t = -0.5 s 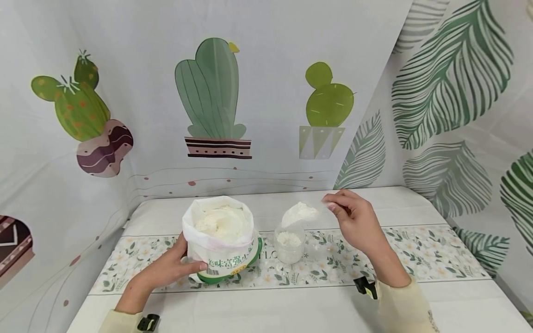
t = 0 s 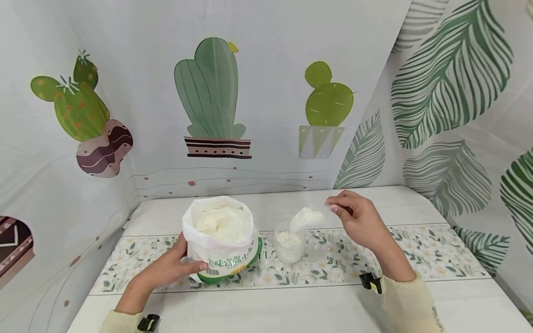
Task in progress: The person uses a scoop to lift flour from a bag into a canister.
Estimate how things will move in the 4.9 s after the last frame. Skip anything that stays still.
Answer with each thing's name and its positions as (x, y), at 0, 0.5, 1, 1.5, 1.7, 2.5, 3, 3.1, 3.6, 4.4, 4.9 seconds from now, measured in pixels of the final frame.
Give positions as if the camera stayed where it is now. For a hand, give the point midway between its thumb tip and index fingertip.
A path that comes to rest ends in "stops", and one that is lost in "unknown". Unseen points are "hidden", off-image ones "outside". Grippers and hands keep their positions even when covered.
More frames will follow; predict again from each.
translucent plastic scoop: (311, 216) (311, 219) (308, 222) (305, 223) (305, 223) (302, 224) (301, 224) (301, 225) (303, 224) (307, 220) (305, 219)
right hand: (330, 207) (327, 210) (322, 213) (318, 215) (317, 215) (314, 216) (313, 216) (314, 216) (315, 214) (322, 210) (323, 210)

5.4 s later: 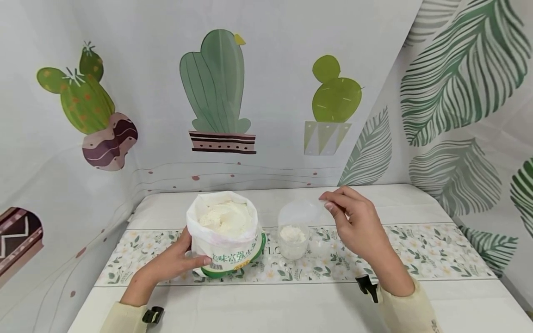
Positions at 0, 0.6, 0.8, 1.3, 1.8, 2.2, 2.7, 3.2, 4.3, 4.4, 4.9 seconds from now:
translucent plastic scoop: (301, 212) (280, 202) (273, 202) (258, 203) (250, 204) (246, 205) (242, 209) (238, 211) (233, 213) (232, 213) (229, 213)
right hand: (325, 203) (303, 196) (293, 196) (275, 197) (264, 196) (259, 196) (253, 198) (249, 202) (240, 206) (239, 206) (233, 207)

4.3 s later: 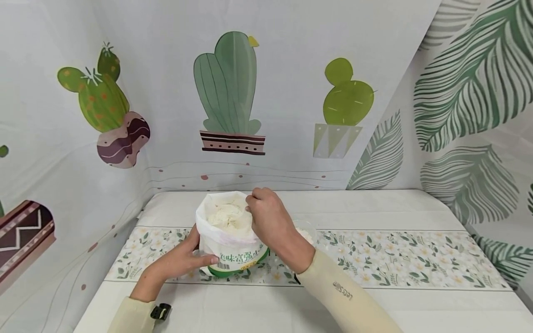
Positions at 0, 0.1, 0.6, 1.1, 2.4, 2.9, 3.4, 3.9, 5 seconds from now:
translucent plastic scoop: (242, 214) (241, 214) (237, 213) (233, 213) (238, 211) (240, 207) (245, 205) (255, 202) (288, 202)
right hand: (249, 206) (248, 207) (242, 208) (238, 209) (249, 202) (257, 197) (265, 196) (278, 196) (315, 198)

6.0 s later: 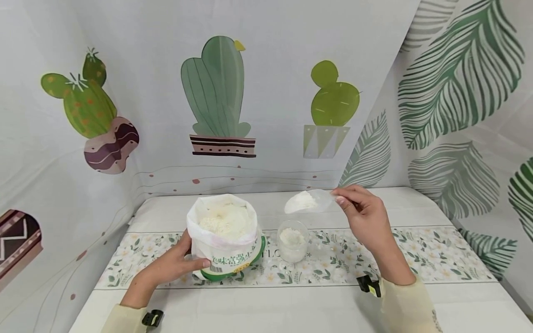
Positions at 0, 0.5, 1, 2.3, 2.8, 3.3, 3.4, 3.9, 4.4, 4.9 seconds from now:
translucent plastic scoop: (309, 201) (312, 206) (312, 215) (312, 222) stops
right hand: (336, 196) (339, 199) (334, 205) (328, 211) stops

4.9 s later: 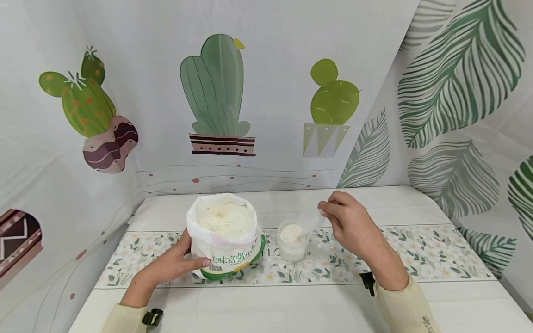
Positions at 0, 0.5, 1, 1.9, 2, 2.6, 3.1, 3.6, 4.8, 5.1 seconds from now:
translucent plastic scoop: (311, 220) (311, 217) (310, 214) (297, 206) (293, 206) (269, 204) (255, 208) (249, 212) (243, 218) (243, 221)
right hand: (324, 210) (327, 209) (331, 205) (322, 198) (317, 198) (289, 196) (271, 200) (260, 204) (251, 213) (249, 217)

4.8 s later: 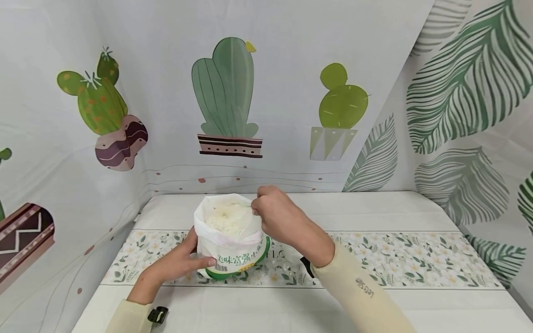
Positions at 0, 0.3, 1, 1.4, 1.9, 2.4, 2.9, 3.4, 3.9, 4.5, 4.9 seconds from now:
translucent plastic scoop: (250, 219) (250, 221) (244, 224) (238, 224) (235, 226) (235, 226) (240, 225) (244, 221) (248, 216) (254, 209) (266, 206)
right hand: (258, 214) (256, 218) (250, 226) (246, 229) (243, 230) (241, 229) (247, 220) (254, 213) (262, 203) (274, 197) (288, 195)

